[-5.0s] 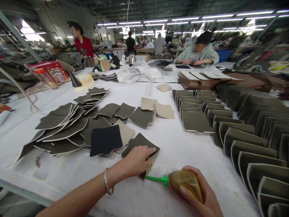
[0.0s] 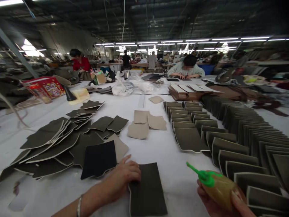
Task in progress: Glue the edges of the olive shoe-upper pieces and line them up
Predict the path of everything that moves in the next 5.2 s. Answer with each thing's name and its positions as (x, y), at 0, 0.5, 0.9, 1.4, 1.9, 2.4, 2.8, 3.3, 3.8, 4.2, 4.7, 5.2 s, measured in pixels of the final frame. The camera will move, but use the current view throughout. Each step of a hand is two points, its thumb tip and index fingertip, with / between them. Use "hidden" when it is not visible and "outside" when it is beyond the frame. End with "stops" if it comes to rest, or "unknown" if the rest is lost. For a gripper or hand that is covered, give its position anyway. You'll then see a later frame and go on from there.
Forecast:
glue bottle with green nozzle: hidden (226, 199) (220, 200) (219, 198) (212, 195) (210, 190) (199, 178) (179, 149) (163, 148) (159, 148) stops
olive shoe-upper piece: (147, 188) (145, 183) (139, 178) (139, 174) (137, 169) (137, 167) (137, 171) (136, 171) (136, 170) (135, 171) (134, 170) (133, 173)
left hand: (130, 182)/(143, 190) (161, 193)/(152, 164) (152, 193)/(151, 167) (153, 188)/(153, 173) (147, 179)/(150, 177) (149, 180)/(154, 171) (146, 175)/(156, 167) (146, 177)/(156, 167) (144, 176)/(155, 167) (145, 177)/(151, 172) (144, 176)/(148, 171) (142, 175)/(143, 167)

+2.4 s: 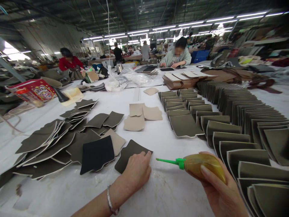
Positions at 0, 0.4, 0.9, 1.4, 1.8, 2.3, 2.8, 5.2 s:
glue bottle with green nozzle: (201, 167) (192, 158) (172, 134) (157, 135) (154, 136) stops
olive shoe-upper piece: (133, 157) (134, 160) (133, 160) (132, 159) (132, 160) (131, 159) (130, 162) (129, 160)
left hand: (145, 166)/(150, 158) (143, 163)/(152, 154) (142, 164)/(151, 154) (141, 163)/(151, 154) (141, 164)/(147, 159) (140, 163)/(144, 158) (138, 162)/(139, 155) (138, 169)/(135, 170)
right hand: (202, 167)/(203, 153) (198, 152)/(190, 146) (178, 131)/(169, 131) (150, 138)/(155, 129) (153, 156)/(155, 152) (147, 161)/(148, 167) unknown

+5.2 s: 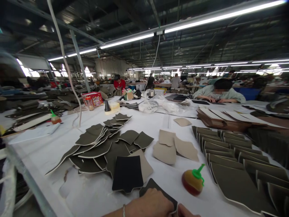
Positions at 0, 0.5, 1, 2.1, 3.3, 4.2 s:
glue bottle with green nozzle: (192, 181) (192, 181) (192, 181) (192, 181) (193, 181) outside
olive shoe-upper piece: (157, 198) (156, 199) (159, 206) (160, 205) (160, 199) (158, 199)
left hand: outside (162, 212)/(160, 214) (169, 206)/(166, 210) outside (170, 212)/(181, 203) (168, 208)/(181, 206)

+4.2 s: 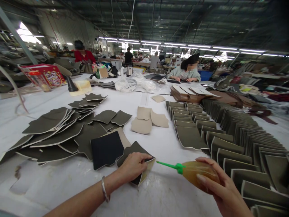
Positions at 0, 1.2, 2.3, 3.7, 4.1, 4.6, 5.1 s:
glue bottle with green nozzle: (199, 175) (186, 170) (187, 169) (183, 181) (179, 192) (179, 190) (182, 179)
right hand: (199, 172)/(200, 161) (180, 170)/(184, 159) (184, 166)/(188, 159) (181, 178)/(183, 169) (180, 184)/(181, 175) (178, 187)/(180, 177) (181, 176)/(182, 166)

